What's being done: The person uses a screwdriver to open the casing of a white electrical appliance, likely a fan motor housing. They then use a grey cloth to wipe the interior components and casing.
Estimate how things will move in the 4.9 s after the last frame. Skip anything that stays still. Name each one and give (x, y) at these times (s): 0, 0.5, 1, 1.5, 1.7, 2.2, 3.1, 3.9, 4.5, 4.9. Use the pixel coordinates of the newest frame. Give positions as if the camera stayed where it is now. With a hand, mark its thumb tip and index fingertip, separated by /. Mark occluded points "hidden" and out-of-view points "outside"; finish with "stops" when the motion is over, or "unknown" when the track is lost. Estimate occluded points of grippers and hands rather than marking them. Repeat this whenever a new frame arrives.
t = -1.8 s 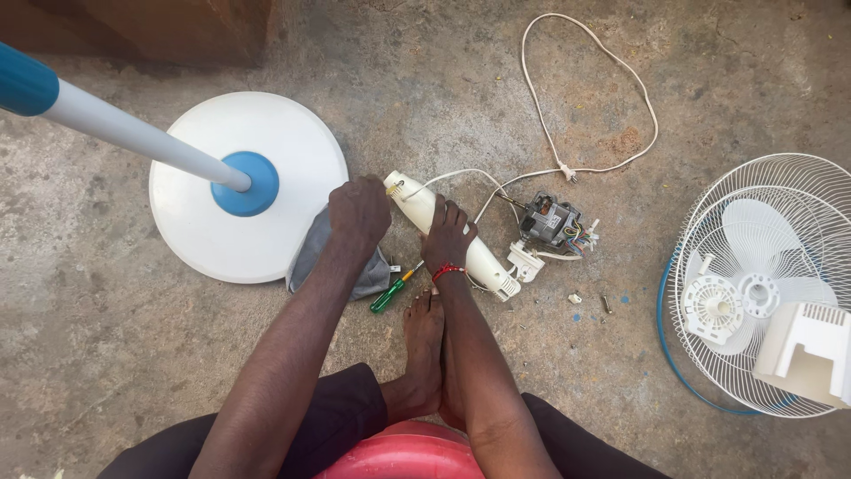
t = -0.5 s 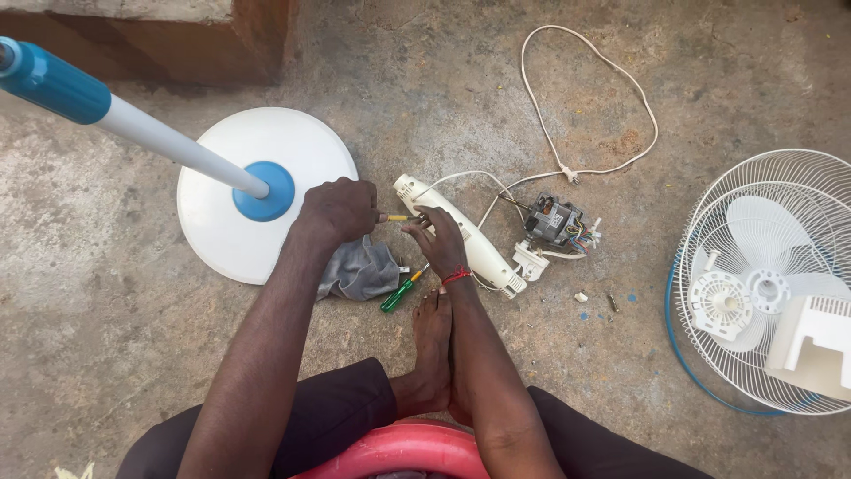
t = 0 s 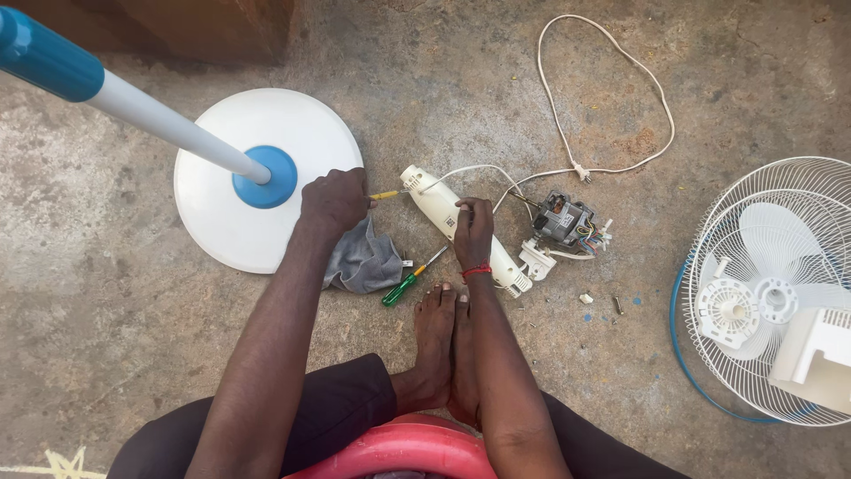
yellow-shaft screwdriver with green handle: (379, 197) (377, 197) (380, 201) (391, 200) (398, 199) (395, 196) (393, 193) (393, 180) (393, 191) hidden
left hand: (377, 205)/(356, 197) (374, 202)/(358, 194) (377, 210)/(360, 204) (377, 215)/(372, 195) (390, 214)/(384, 202) (378, 208)/(375, 192) (377, 199)/(372, 196) (373, 180)/(362, 181) (375, 189)/(372, 185) (387, 200)/(384, 183)
right hand: (466, 204)/(460, 204) (486, 248)/(490, 265) (468, 227)/(483, 218) (447, 241)/(470, 195) (448, 239)/(470, 197) (449, 239)/(471, 197) (447, 237)/(471, 196) (449, 237)/(476, 197) (443, 243)/(464, 200) (442, 243)/(463, 202)

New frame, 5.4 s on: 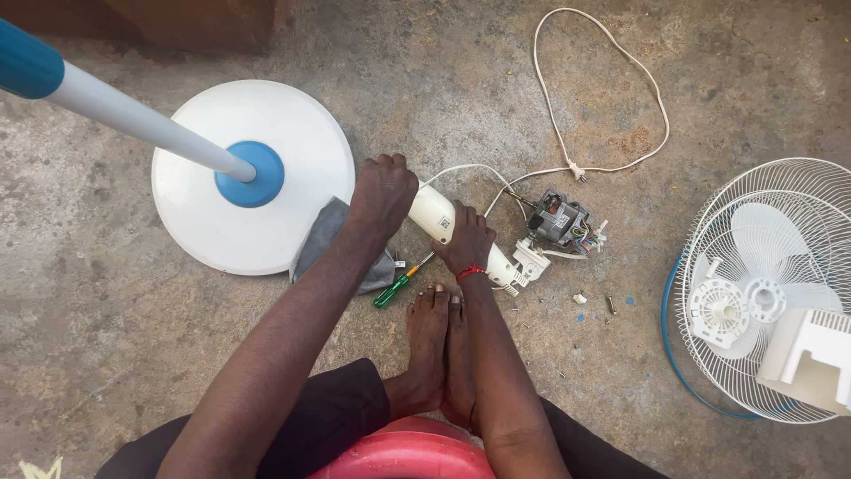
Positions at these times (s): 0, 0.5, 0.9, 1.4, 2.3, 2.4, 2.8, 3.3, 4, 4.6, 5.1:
left hand: (392, 194)/(390, 187) (394, 193)/(389, 192) (386, 195)/(376, 195) (372, 218)/(370, 208) (374, 215)/(358, 223) (376, 216)/(362, 230) (366, 213)/(358, 213) (368, 224)/(357, 218) (368, 220)/(357, 226) (384, 223)/(358, 222) (380, 220)/(359, 227)

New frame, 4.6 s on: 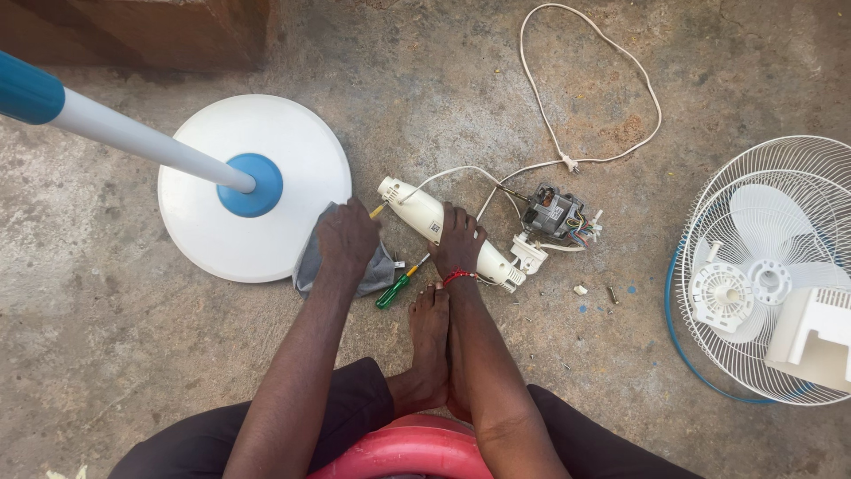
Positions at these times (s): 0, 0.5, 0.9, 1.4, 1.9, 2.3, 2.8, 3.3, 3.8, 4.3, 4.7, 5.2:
left hand: (377, 225)/(352, 225) (374, 222)/(353, 230) (362, 227)/(349, 230) (363, 220)/(350, 219) (364, 220)/(354, 219) (366, 217)/(355, 206) (363, 222)/(352, 208) (366, 223)/(357, 228) (365, 222)/(355, 228) (373, 223)/(363, 218) (376, 221)/(371, 232) (367, 228)/(361, 227)

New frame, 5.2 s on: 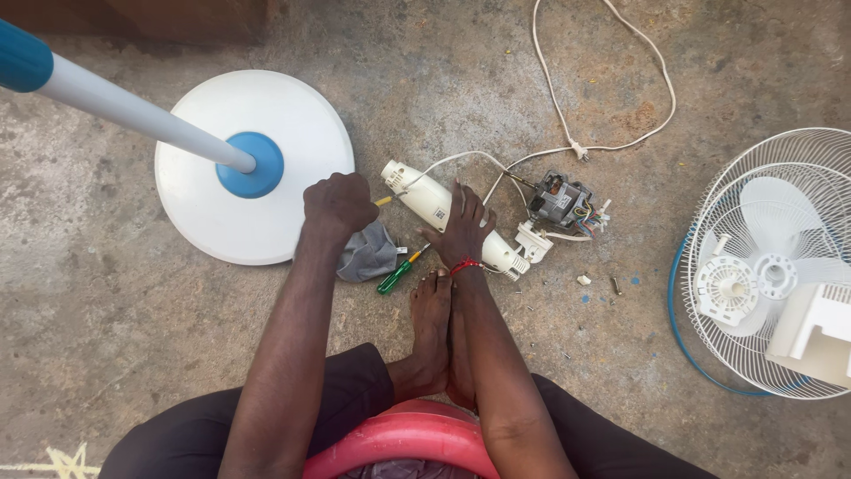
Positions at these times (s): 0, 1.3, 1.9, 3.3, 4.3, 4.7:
white fan control housing: (452, 220) (442, 222) (444, 222) (440, 220) (433, 222) (434, 231)
yellow-shaft screwdriver with green handle: (382, 201) (383, 212) (363, 183) (363, 173) (346, 173) (350, 178)
left hand: (366, 211)/(360, 210) (385, 225)/(375, 214) (378, 198)/(366, 177) (387, 189)/(368, 171) (368, 188)/(351, 173) (369, 192)/(339, 186)
right hand: (417, 233)/(459, 184) (484, 274)/(499, 280) (523, 269)/(527, 271) (522, 266)/(530, 270) (518, 262)/(520, 260) (520, 261)/(523, 253)

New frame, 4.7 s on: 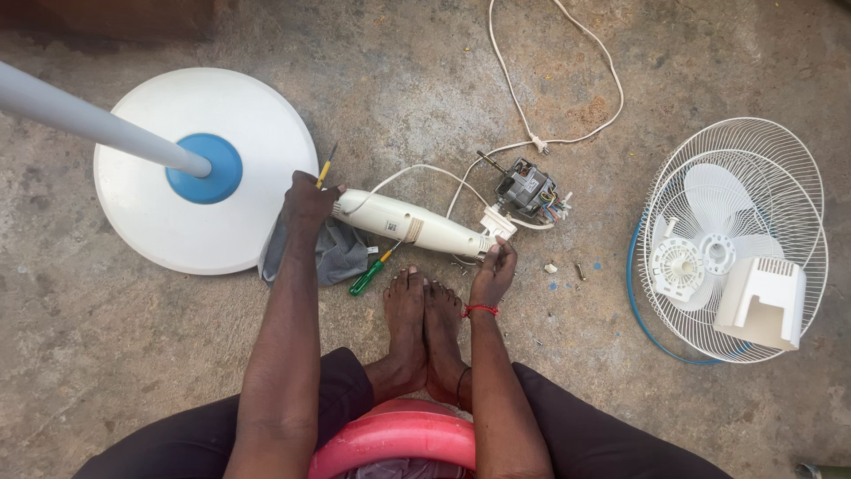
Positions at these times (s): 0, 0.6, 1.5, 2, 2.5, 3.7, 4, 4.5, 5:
white fan control housing: (412, 225) (417, 210) (416, 183) (417, 180) (402, 186) (391, 191) stops
yellow-shaft screwdriver with green handle: (323, 174) (321, 155) (304, 161) (299, 144) (297, 130) (287, 140) (283, 147) (278, 161) (372, 159)
left hand: (345, 188)/(312, 183) (344, 165)/(320, 169) (333, 167)/(310, 168) (314, 153)/(311, 144) (311, 145)/(312, 128) (310, 147)/(302, 139) (310, 156)/(296, 154) (310, 174)/(294, 170) (362, 172)/(360, 171)
right hand: (495, 249)/(498, 241) (512, 222)/(511, 231) (513, 196)/(517, 185) (526, 199)/(513, 209) (491, 222)/(489, 225) (473, 230)/(476, 230) (467, 236)/(477, 234) (460, 234)/(468, 231) (459, 236)/(463, 230)

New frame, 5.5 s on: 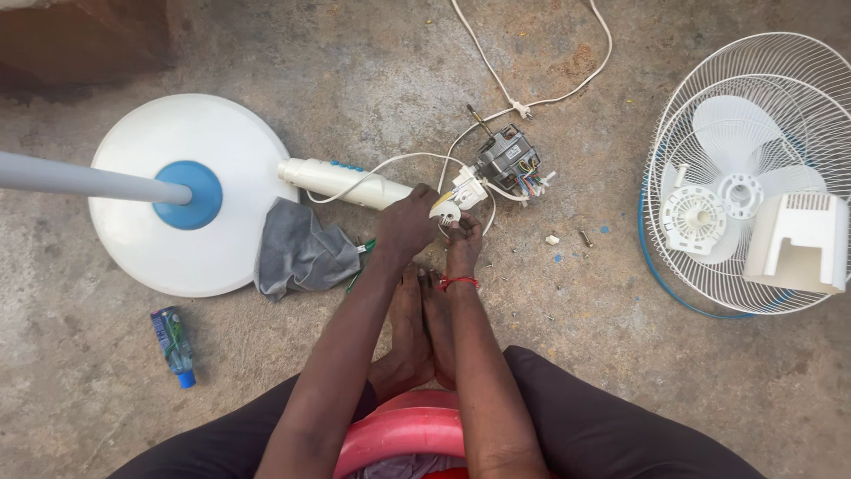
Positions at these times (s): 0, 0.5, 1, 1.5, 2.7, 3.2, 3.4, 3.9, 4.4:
white fan control housing: (366, 188) (370, 180) (364, 180) (368, 183) (374, 198) (402, 201) (415, 221) (433, 259) (456, 267)
yellow-shaft screwdriver with green handle: (437, 204) (464, 209) (468, 211) (466, 213) (278, 163) (328, 206) (377, 257) (384, 255) (406, 241)
left hand: (436, 221)/(434, 201) (458, 207)/(459, 202) (453, 210)/(455, 204) (452, 213)/(450, 210) (297, 174)/(284, 163) (362, 237)/(338, 190) (381, 276)/(376, 231) (426, 279)/(416, 226) (441, 295)/(443, 250)
right hand: (452, 225)/(460, 216) (451, 229)/(462, 221) (444, 233)/(447, 222) (444, 227)/(448, 227) (453, 230)/(460, 223) (448, 220)/(453, 209) (434, 207)/(451, 195) (449, 261)/(411, 218) (443, 296)/(449, 224)

